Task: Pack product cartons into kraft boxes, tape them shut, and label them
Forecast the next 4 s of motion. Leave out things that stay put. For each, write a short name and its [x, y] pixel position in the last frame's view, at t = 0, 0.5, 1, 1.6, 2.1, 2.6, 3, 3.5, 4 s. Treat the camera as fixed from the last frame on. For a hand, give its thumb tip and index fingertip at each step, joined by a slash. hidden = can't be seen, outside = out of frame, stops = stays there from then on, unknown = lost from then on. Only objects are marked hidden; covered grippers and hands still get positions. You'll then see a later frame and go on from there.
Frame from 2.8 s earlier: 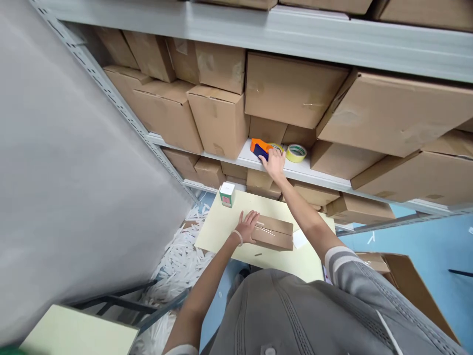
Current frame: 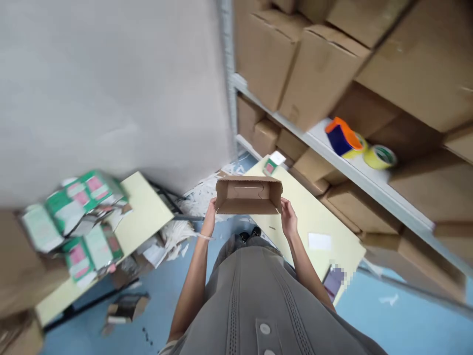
small kraft shipping box: [248, 195] [154, 238] [13, 279] outside outside outside outside outside outside
wad of crumpled white paper: hidden hidden hidden hidden hidden outside outside [11, 269] [293, 211]
left hand: [213, 203]/[221, 199] [157, 261]/[169, 245] [44, 292]/[70, 274] outside [3, 278]/outside outside outside [5, 277]/outside outside
right hand: [289, 203]/[280, 201] [225, 196]/[220, 197] [138, 220]/[140, 217] [86, 240]/[104, 233] [84, 242]/[96, 237] [80, 244]/[91, 240] [79, 245]/[89, 240] [77, 246]/[91, 240] [75, 245]/[94, 238]

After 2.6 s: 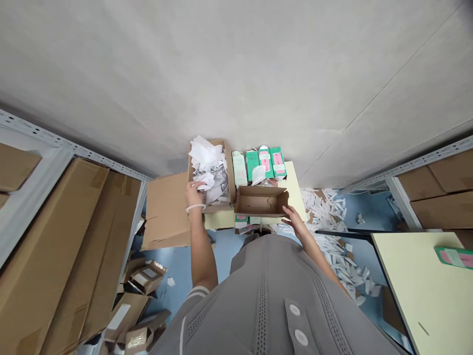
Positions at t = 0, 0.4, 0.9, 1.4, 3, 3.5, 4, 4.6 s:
small kraft shipping box: [262, 202] [263, 203] [270, 203] [262, 201] outside outside outside outside
green and white product carton: [455, 257] [455, 257] [455, 257] [455, 257] [455, 257] [455, 257] outside [448, 242]
wad of crumpled white paper: [206, 181] [247, 185] [267, 204] outside stops
left hand: [203, 190]/[205, 184] [238, 193]/[244, 190] [262, 207]/[265, 189] [241, 206]/[240, 192] [459, 325]/[461, 314] outside outside outside/[469, 230]
right hand: [283, 207]/[283, 207] [282, 208]/[283, 207] [282, 208]/[282, 206] [284, 207]/[281, 206] outside outside outside outside

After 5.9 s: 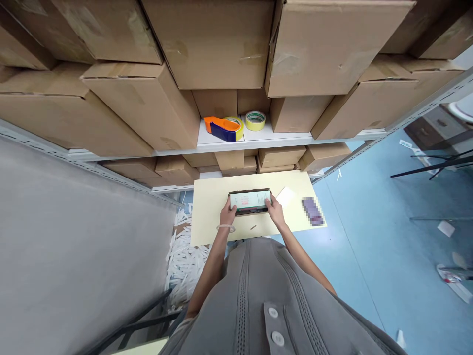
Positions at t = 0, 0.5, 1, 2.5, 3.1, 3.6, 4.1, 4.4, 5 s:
left hand: [235, 206]/[229, 196] [232, 206]/[229, 196] [237, 211]/[230, 200] [251, 211]/[241, 204] [238, 213]/[237, 202] [237, 204]/[234, 203] [237, 202]/[232, 187] [238, 203]/[236, 195] [252, 212]/[251, 199]
right hand: [267, 199]/[266, 192] [272, 202]/[274, 195] [269, 204]/[274, 195] [253, 207]/[256, 206] [272, 208]/[268, 200] [269, 202]/[267, 204] [268, 198]/[266, 183] [269, 200]/[262, 191] [264, 205]/[262, 196]

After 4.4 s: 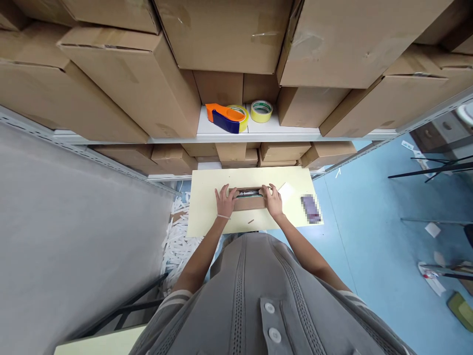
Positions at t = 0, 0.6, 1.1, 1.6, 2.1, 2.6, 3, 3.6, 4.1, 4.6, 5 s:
orange and blue tape dispenser: [227, 117] [227, 117] [227, 117] [225, 119] [242, 152] [262, 191] [261, 192] [258, 193] [256, 193] [246, 192] [246, 194]
left hand: [237, 198]/[235, 190] [251, 208]/[251, 195] [250, 209]/[253, 196] [250, 209]/[252, 195] [250, 208]/[252, 196] [250, 209]/[252, 197] [241, 193]/[245, 193] [246, 195]/[246, 192] [243, 194]/[242, 192] [218, 196]/[218, 197] unknown
right hand: [269, 197]/[263, 187] [264, 202]/[262, 192] [258, 184]/[257, 172] [222, 123]/[228, 120] [252, 152]/[249, 156] [270, 178]/[280, 188] [268, 179]/[277, 189] [265, 179]/[273, 190] [263, 181]/[266, 192] [254, 181]/[258, 191] [254, 182]/[258, 192]

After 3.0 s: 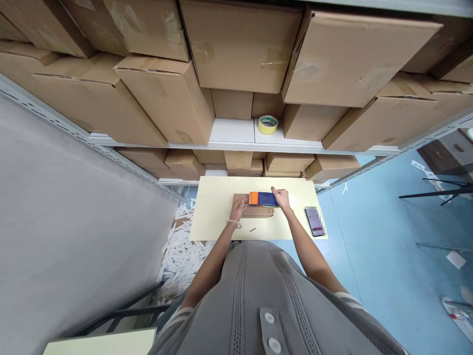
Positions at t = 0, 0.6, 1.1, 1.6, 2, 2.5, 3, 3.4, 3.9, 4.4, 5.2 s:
orange and blue tape dispenser: [264, 199] [261, 199] [259, 200] [250, 198] [250, 200] [250, 199] [249, 200] [265, 200] [296, 198] [282, 200] [262, 169]
left hand: [245, 199]/[249, 199] [250, 201]/[249, 198] [247, 201]/[246, 198] [223, 200]/[223, 201] unknown
right hand: [271, 187]/[280, 197] [269, 186]/[276, 198] [267, 188]/[269, 199] [258, 188]/[261, 198] [258, 189]/[261, 199] [259, 188]/[261, 199] [257, 189]/[259, 199] [271, 187]/[275, 197] [302, 189]/[307, 195] [281, 190]/[284, 193] unknown

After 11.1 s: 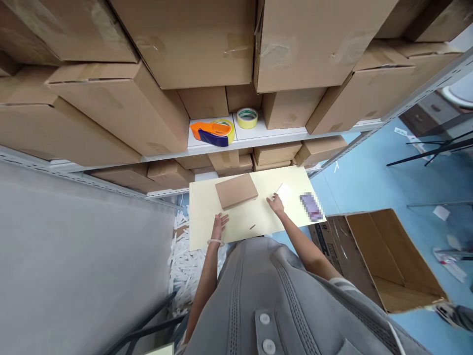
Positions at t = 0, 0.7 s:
left hand: [215, 215]/[222, 213] [222, 224]/[228, 227]
right hand: [267, 199]/[273, 193] [278, 204]/[279, 194]

